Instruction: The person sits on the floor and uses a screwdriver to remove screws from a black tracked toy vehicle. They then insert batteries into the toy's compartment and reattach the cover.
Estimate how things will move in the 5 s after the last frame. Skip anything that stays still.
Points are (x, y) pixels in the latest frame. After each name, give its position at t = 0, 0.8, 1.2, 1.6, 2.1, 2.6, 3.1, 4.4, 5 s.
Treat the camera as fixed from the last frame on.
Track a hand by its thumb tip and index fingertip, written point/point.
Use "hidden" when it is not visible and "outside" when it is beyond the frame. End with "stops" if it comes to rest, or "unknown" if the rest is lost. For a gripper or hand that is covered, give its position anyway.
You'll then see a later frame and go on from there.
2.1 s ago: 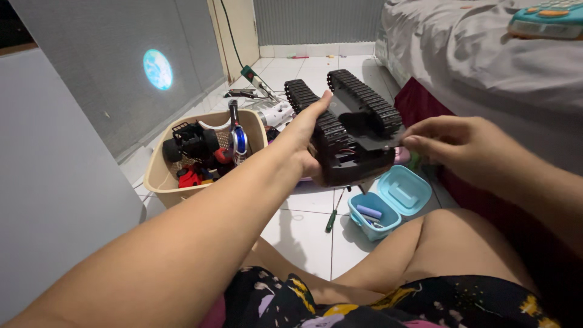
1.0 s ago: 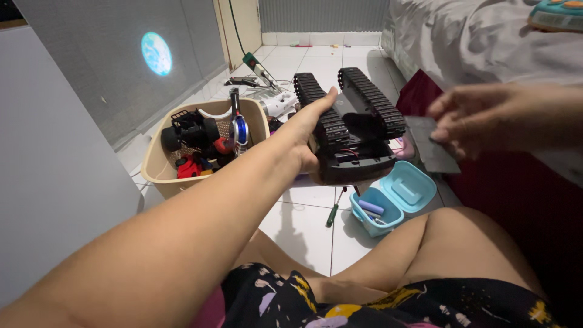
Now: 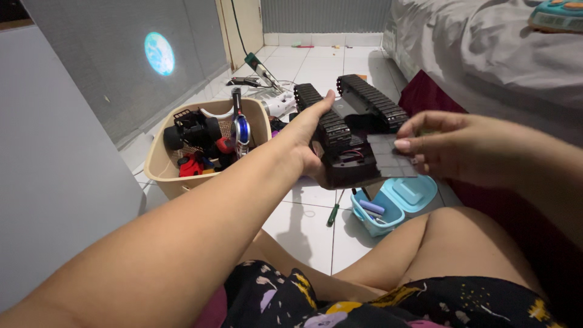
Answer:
black tracked toy tank: (351, 129) (350, 129) (353, 128) (356, 123) (361, 124) (361, 127) (364, 127) (357, 130) (358, 135)
black plastic battery cover: (393, 156) (366, 147) (365, 148) (367, 147) (371, 140) (371, 142) (369, 152) (399, 158) (400, 164)
left hand: (333, 89)/(350, 126) (325, 87)/(349, 123) (329, 88)/(352, 123) (337, 81)/(360, 113) (341, 80)/(359, 119) (342, 82)/(355, 125) (348, 87)/(363, 122) (363, 129)/(370, 134) (363, 139)/(372, 146)
right hand: (403, 144)/(397, 141) (389, 147)/(393, 138) (387, 147)/(392, 140) (392, 151)/(397, 148) (398, 146)/(399, 150) (403, 145)/(400, 149) (395, 161)/(402, 156) (403, 144)/(390, 150) (385, 148)/(382, 150)

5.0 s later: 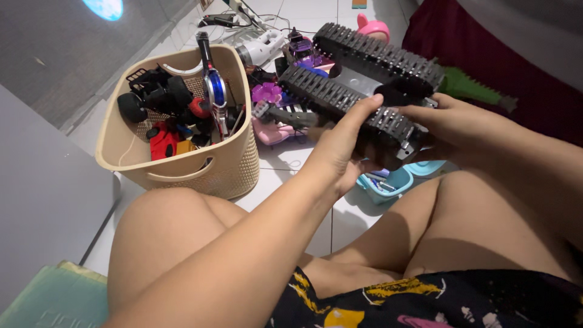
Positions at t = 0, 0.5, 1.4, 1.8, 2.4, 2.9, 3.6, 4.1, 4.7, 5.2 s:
black tracked toy tank: (363, 93) (357, 86) (356, 85) (356, 83) (356, 82) (360, 83) (365, 92) (361, 85) (361, 82) (357, 80)
black plastic battery cover: (419, 129) (417, 109) (470, 86) (453, 95) (459, 87) (421, 101) (418, 113) (411, 104) (405, 99) (401, 94)
left hand: (372, 101)/(382, 108) (366, 94)/(376, 99) (366, 87)/(380, 97) (365, 87)/(380, 98) (363, 80)/(382, 100) (361, 74)/(390, 91) (360, 78)/(394, 98) (359, 69)/(392, 91) (357, 61)/(387, 88) (353, 53)/(380, 83)
right hand: (399, 109)/(392, 110) (447, 92)/(436, 89) (500, 79)/(509, 75) (481, 87)/(486, 82) (485, 89)/(484, 78) (438, 119)/(435, 104) (429, 126)/(425, 116) (432, 121)/(417, 111) (419, 116)/(409, 106) (416, 108)/(409, 100)

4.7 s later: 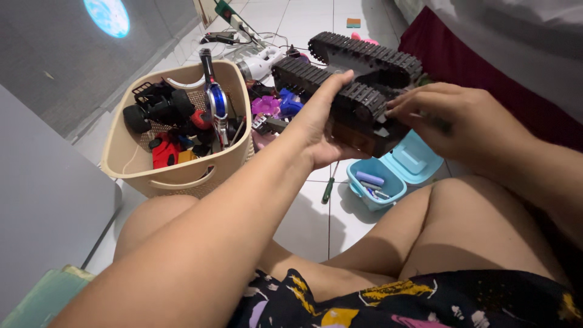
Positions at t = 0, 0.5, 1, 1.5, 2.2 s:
right hand: (405, 121)/(395, 112) (402, 115)/(395, 107) (386, 129)/(419, 71) (387, 130)/(412, 91) (395, 136)/(397, 118)

